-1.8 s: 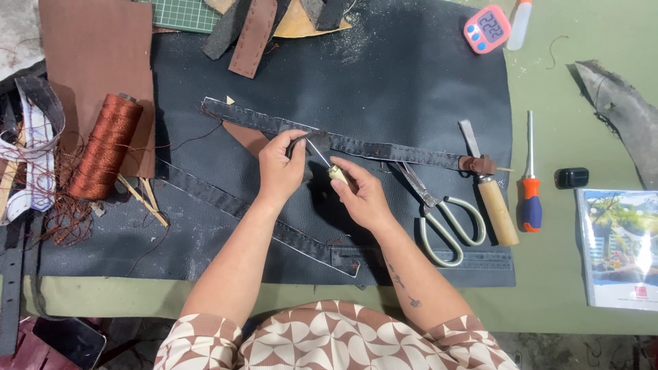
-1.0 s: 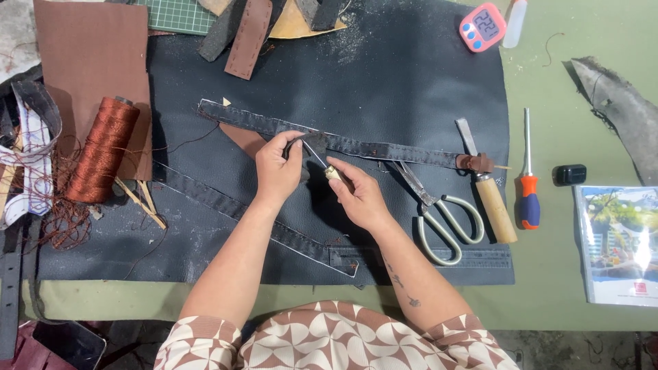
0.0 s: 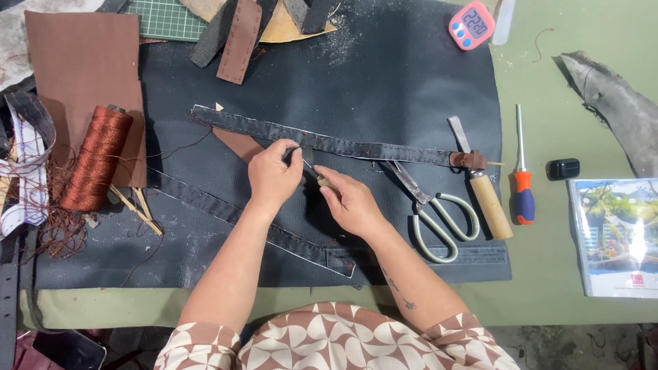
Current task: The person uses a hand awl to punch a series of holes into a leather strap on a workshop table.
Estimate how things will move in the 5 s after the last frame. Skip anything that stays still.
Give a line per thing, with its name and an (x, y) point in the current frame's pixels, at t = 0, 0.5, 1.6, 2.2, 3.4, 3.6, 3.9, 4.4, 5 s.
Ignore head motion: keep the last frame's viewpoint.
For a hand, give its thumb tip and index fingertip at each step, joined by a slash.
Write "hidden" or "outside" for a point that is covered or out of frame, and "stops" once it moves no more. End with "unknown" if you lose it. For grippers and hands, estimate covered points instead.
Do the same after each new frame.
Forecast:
brown leather strap with dark backing: (269, 164) (270, 166) (274, 169) (275, 167) (277, 170) (277, 171) (278, 172) (279, 172) (283, 176)
left hand: (297, 150)/(298, 148) (299, 153)/(299, 156) (304, 158)/(300, 166) (307, 151)/(304, 144) (295, 150)/(294, 146) (294, 149)/(294, 147) (297, 150)/(298, 150) (300, 151)/(299, 152) (307, 157)/(306, 157)
right hand: (322, 187)/(317, 167) (319, 195)/(310, 173) (315, 198)/(306, 173) (321, 189)/(314, 163) (324, 183)/(315, 172) (325, 183)/(312, 171) (323, 187)/(321, 166) stops

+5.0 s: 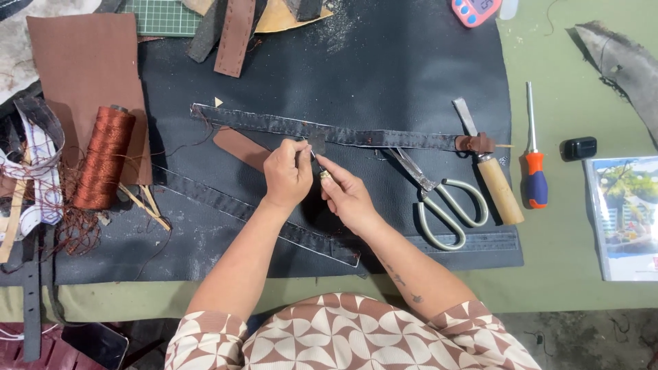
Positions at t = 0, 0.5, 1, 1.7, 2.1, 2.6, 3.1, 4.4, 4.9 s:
wooden-handled awl: (324, 174) (326, 166) (332, 167) (331, 168) (330, 171) (336, 175) (341, 176) (341, 165) (344, 170)
brown leather strap with dark backing: (283, 168) (288, 173) (286, 170) (286, 174) (287, 174) (292, 177) (310, 194) (300, 184) (311, 186)
length of brown thread: (195, 142) (195, 142) (195, 142) (195, 142) (195, 142) (195, 142) (227, 171) (239, 177) (236, 177)
left hand: (305, 147)/(305, 147) (315, 152)/(314, 152) (322, 150)/(321, 148) (321, 151)/(321, 156) (318, 149)/(317, 150) (322, 150)/(320, 140) (245, 199)/(247, 188) (326, 136)/(334, 131) (317, 134)/(320, 132)
right hand: (325, 180)/(319, 157) (331, 172)/(324, 148) (332, 168)/(323, 162) (329, 172)/(321, 154) (326, 175)/(321, 145) (333, 168)/(330, 144) (334, 167)/(334, 141) (339, 154)/(337, 134) (340, 159)/(335, 140)

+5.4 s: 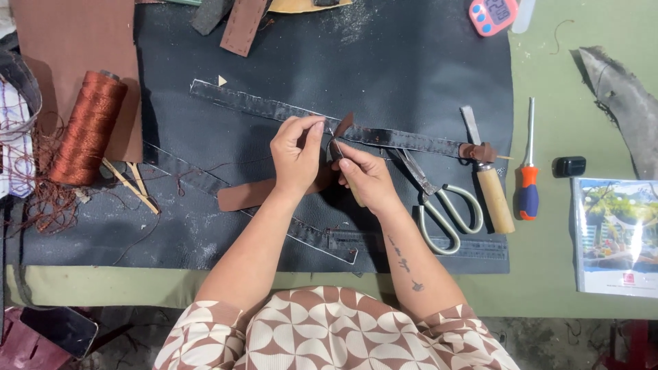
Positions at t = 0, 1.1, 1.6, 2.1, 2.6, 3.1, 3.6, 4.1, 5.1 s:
brown leather strap with dark backing: (317, 180) (306, 182) (299, 182) (292, 175) (294, 179) (298, 189) (307, 188) (299, 189) (298, 192)
left hand: (318, 121)/(325, 119) (338, 142)/(341, 127) (328, 138)/(332, 126) (336, 139)/(338, 137) (338, 136)/(336, 136) (320, 127)/(323, 129) (322, 129)/(325, 132) (322, 129)/(325, 131) (329, 130)/(330, 133)

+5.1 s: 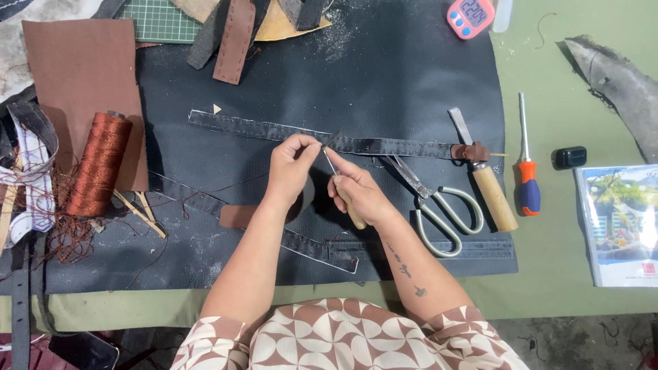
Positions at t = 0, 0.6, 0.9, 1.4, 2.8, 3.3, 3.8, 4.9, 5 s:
wooden-handled awl: (341, 185) (342, 186) (340, 183) (343, 177) (335, 165) (335, 166) (337, 164) stops
left hand: (318, 144)/(319, 146) (317, 147)/(319, 149) (317, 149)/(318, 152) (331, 158)/(330, 141) (308, 142)/(312, 141) (306, 140)/(311, 136) (304, 139)/(306, 135) (310, 143)/(312, 143) (312, 145)/(313, 144)
right hand: (337, 179)/(326, 149) (334, 181)/(323, 154) (332, 182)/(324, 156) (329, 177)/(328, 157) (336, 168)/(332, 160) stops

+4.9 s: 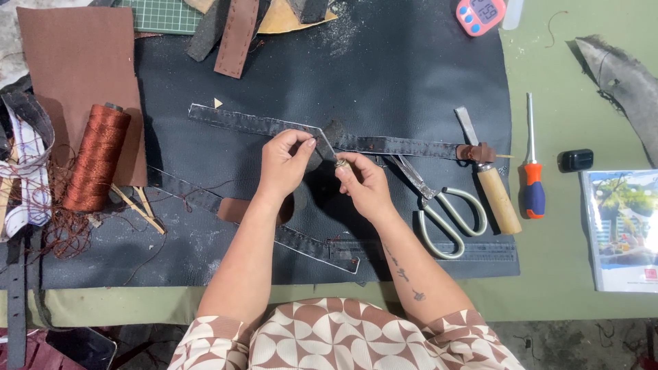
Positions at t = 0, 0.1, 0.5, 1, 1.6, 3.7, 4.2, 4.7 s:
wooden-handled awl: (341, 164) (344, 162) (345, 169) (340, 175) (447, 173) hidden hidden (626, 253)
brown leather strap with dark backing: (288, 201) (289, 202) (302, 198) (302, 206) (303, 201) (292, 187) (285, 183) (299, 192)
length of brown thread: (227, 182) (227, 183) (224, 186) (223, 189) (368, 159) (407, 226) (376, 255) (375, 252)
left hand: (313, 141)/(315, 141) (315, 143)/(316, 143) (307, 139)/(312, 141) (313, 147)/(318, 149) (312, 149)/(312, 149) (272, 139)/(267, 146) (256, 138)/(263, 119) (291, 144)/(289, 143)
right hand: (339, 169)/(336, 159) (341, 168)/(338, 157) (339, 172)/(340, 161) (330, 180)/(335, 167) (436, 176)/(426, 161) outside unknown

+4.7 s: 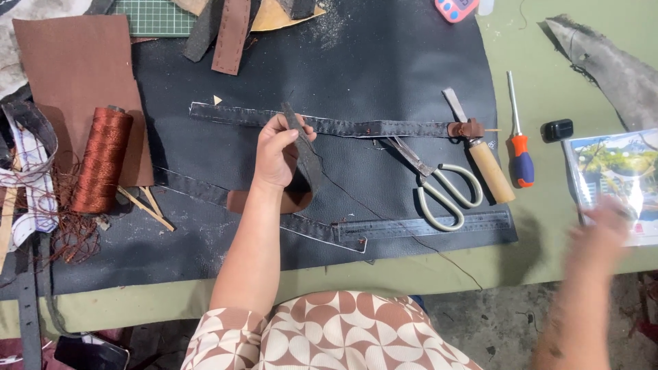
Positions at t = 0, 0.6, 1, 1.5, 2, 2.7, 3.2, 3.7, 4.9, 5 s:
wooden-handled awl: (617, 209) (345, 145) (372, 134) (352, 143) (343, 147) (367, 137) (367, 134) (324, 158) (331, 156) (332, 156)
brown leather strap with dark backing: (309, 177) (325, 173) (342, 166) (338, 177) (329, 179) (346, 167) (345, 165) (318, 160) stops
length of brown thread: (391, 222) (419, 228) (453, 233) stops
left hand: (299, 130)/(297, 130) (315, 138)/(302, 104) (330, 146)/(334, 132) (333, 142)/(332, 133) (334, 139)/(333, 143) (314, 122)/(310, 109) (328, 137)/(329, 130) (299, 121)/(306, 118) (302, 121)/(310, 111) (303, 121)/(312, 112)
right hand: (603, 209)/(599, 210) (324, 157)/(329, 139) (347, 145)/(354, 127) (339, 156)/(343, 136) (332, 163)/(336, 139) (347, 146)/(351, 130) (344, 142)/(355, 125) (326, 169)/(322, 144) (330, 164)/(326, 138) (330, 163)/(327, 138)

